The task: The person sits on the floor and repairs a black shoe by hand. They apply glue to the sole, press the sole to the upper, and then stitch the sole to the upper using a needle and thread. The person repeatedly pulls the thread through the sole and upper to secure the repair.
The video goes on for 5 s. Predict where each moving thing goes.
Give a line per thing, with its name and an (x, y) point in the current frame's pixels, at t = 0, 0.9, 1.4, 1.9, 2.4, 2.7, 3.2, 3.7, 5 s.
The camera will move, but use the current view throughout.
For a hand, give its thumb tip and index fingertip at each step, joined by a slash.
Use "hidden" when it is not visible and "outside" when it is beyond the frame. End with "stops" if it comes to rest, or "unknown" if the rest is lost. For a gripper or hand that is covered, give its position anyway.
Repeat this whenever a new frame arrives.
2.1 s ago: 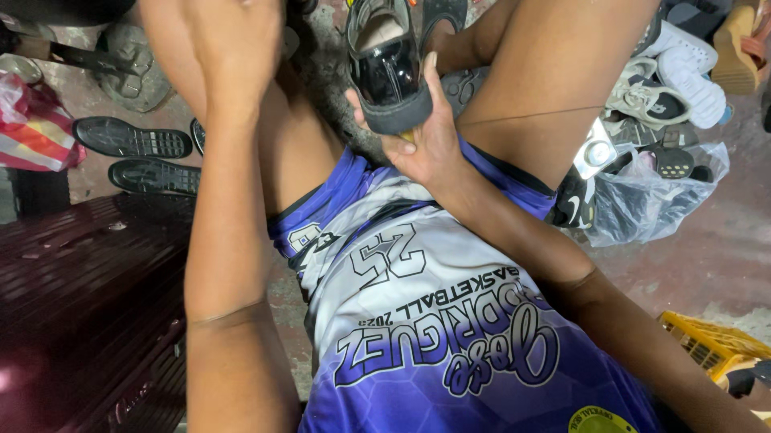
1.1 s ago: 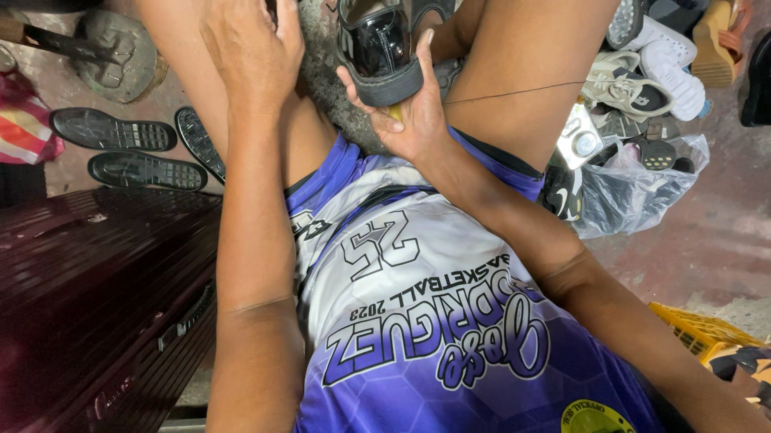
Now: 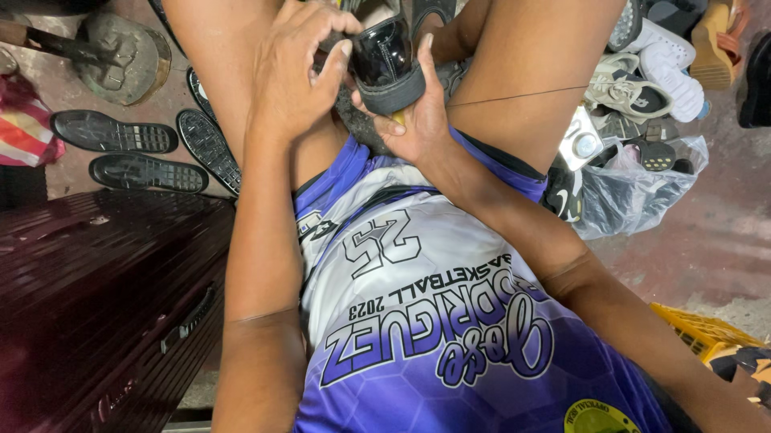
black patent leather shoe: (383, 54) outside outside outside outside outside outside outside outside
yellow-handled stitching awl: (399, 118) outside outside outside outside outside outside stops
left hand: (343, 45)/(350, 27) outside outside outside outside outside outside outside outside
right hand: (434, 38)/(365, 52) outside outside outside outside outside outside outside outside

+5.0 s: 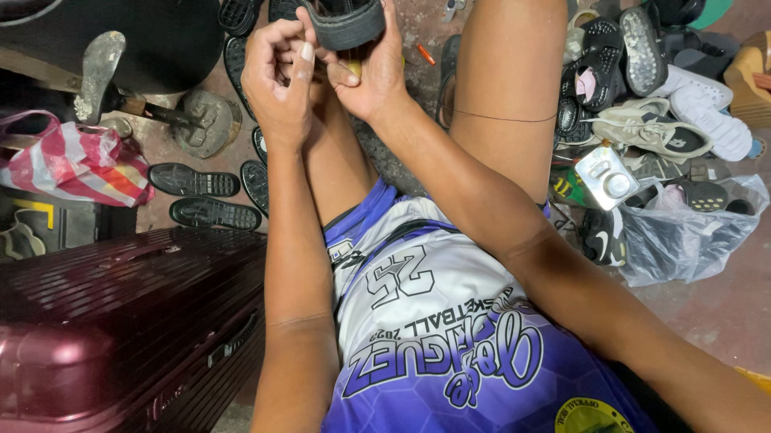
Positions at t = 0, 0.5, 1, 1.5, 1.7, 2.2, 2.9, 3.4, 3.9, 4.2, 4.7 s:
black patent leather shoe: (345, 14) (345, 18) (359, 39) (371, 45) (374, 51) (404, 71) (389, 76) (391, 79) (390, 89) (386, 87) (384, 86)
yellow-handled stitching awl: (354, 66) (354, 66) hidden hidden hidden (520, 129) (438, 114) (438, 118) (436, 126) (427, 125) (426, 126)
black stitching thread: (506, 118) (506, 118) (506, 118) (452, 95) (499, 99) (480, 98) stops
left hand: (306, 46)/(299, 25) (308, 49)/(299, 30) (275, 8)/(295, 28) (379, 26)/(367, 53) (396, 46)/(364, 82) (426, 80)/(408, 107) (408, 85)/(401, 101) (410, 82)/(401, 104) (410, 130)/(379, 132) (407, 128)/(374, 134) (401, 124)/(367, 130)
right hand: outside/(327, 5) outside/(321, 6) (396, 9)/(387, 4) (475, 44)/(482, 58) (630, 51)/(632, 67) (505, 125)/(494, 108) (466, 125)/(445, 112) (469, 133)/(451, 120) (460, 141)/(446, 128) (451, 138)/(438, 129) (438, 150)/(429, 128)

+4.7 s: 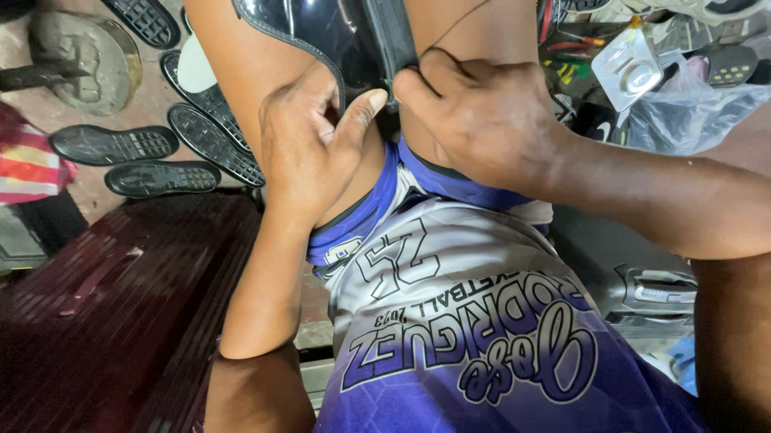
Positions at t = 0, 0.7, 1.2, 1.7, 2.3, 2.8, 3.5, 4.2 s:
black patent leather shoe: (343, 34) (350, 35) (335, 26) (437, 4) (375, 18) (357, 43) (357, 62) (356, 61)
yellow-handled stitching awl: (417, 89) (414, 90) (474, 91) (532, 92) (479, 95) (440, 104) (482, 88) (519, 74)
black stitching thread: (458, 22) (458, 22) (458, 22) (458, 22) (480, 14) (500, 7) (482, 32) (478, 78)
left hand: (381, 94)/(334, 112) (384, 96)/(350, 109) (387, 91)/(343, 112) (328, 130)/(320, 120) (388, 136)/(377, 124) (356, 111)/(361, 88) (366, 125)/(366, 125) (360, 131)/(353, 123)
right hand: (435, 114)/(421, 89) (432, 103)/(442, 94) (415, 108)/(411, 91) (511, 90)/(521, 82) (489, 97)/(488, 90) (481, 113)/(461, 105) (467, 125)/(463, 116) (525, 95)/(576, 69)

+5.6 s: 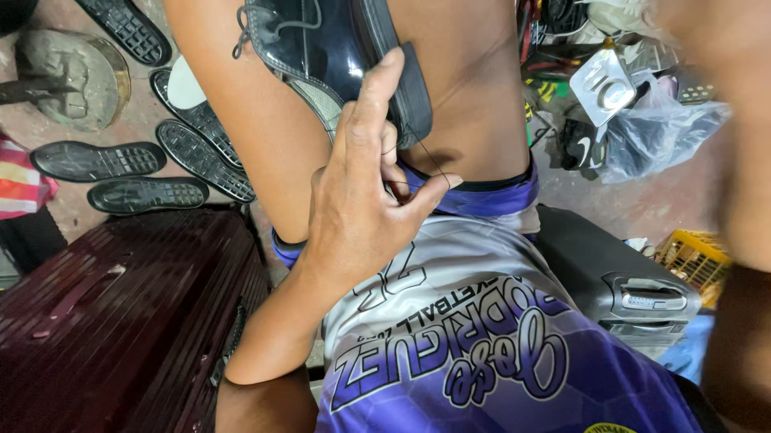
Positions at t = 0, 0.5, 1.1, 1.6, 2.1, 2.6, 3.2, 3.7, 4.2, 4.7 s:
black patent leather shoe: (331, 51) (327, 47) (353, 66) (357, 54) (362, 52) (363, 45) (360, 44) outside (348, 31) (350, 34)
yellow-handled stitching awl: hidden hidden (489, 153) (466, 134) (471, 121) (483, 114) (491, 135) (461, 34) (455, 68) (449, 104)
black stitching thread: (440, 150) (434, 150) (451, 151) (300, 145) (247, 129) (251, 137) (254, 134) (231, 122) (473, 61) (501, 37)
left hand: (452, 181)/(390, 48) (454, 176)/(380, 44) (362, 134)/(353, 141) (227, 152)/(217, 190) (349, 119)/(348, 111) (377, 116)/(355, 130) (388, 131)/(366, 140) (385, 100)/(355, 126) (365, 130)/(365, 118) (401, 127)/(393, 119)

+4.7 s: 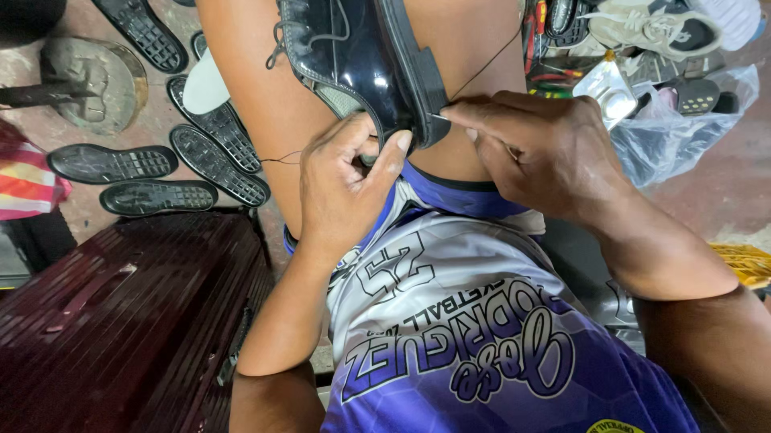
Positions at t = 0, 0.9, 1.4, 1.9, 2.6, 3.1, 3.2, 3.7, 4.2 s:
black patent leather shoe: (361, 58) (362, 61) (362, 69) (349, 66) (351, 76) (356, 71) (366, 70) (456, 39) (384, 56)
yellow-handled stitching awl: (446, 118) (430, 114) (440, 122) (418, 115) hidden hidden hidden (556, 88) (509, 102)
black stitching thread: (484, 66) (484, 66) (484, 66) (484, 66) (484, 66) (408, 109) (393, 118) (311, 164) (271, 163)
left hand: (404, 137)/(396, 131) (402, 133)/(397, 130) (397, 140)/(390, 138) (385, 130)/(368, 144) (380, 129)/(368, 145) (389, 126)/(386, 132) (394, 134)/(384, 141) (260, 182)/(255, 176) (408, 160)/(396, 138)
right hand: (478, 132)/(450, 108) (467, 134)/(445, 109) (470, 126)/(454, 120) (444, 122)/(443, 118) (431, 133)/(431, 114) (427, 131)/(411, 109) (442, 132)/(427, 109) (527, 95)/(543, 91) (480, 112)/(486, 106)

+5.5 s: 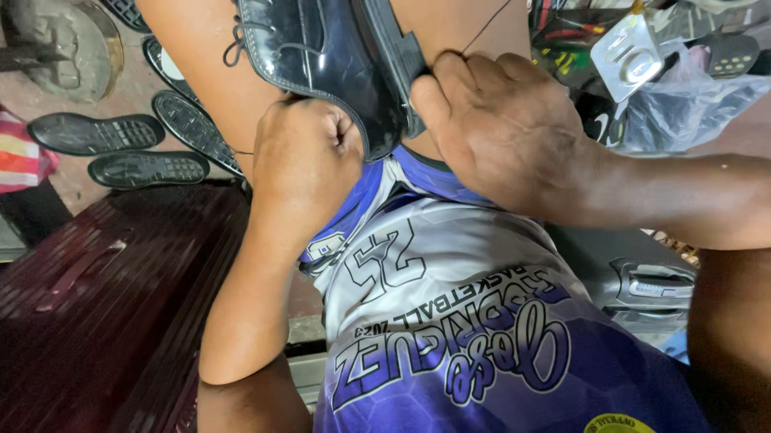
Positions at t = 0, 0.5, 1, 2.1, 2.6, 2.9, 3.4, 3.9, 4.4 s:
black patent leather shoe: (335, 63) (351, 53) (340, 53) (335, 46) (327, 41) (319, 41) (325, 49) (350, 52) (350, 57)
yellow-handled stitching awl: hidden hidden (517, 68) (522, 126) hidden hidden hidden (462, 140) (470, 126)
black stitching thread: (484, 29) (240, 154) (479, 71) (444, 132) (441, 134) (429, 155) (426, 152) (442, 133) (272, 154)
left hand: (355, 126)/(339, 149) (379, 119)/(356, 140) (342, 125)/(331, 120) (398, 153)/(397, 80) (451, 166)/(373, 33) (444, 171)/(365, 39) (408, 162)/(364, 93) (355, 129)/(318, 164) (205, 139)/(181, 139)
right hand: (445, 122)/(448, 110) (438, 112)/(487, 84) (515, 77)/(573, 63) (473, 142)/(480, 129) unknown

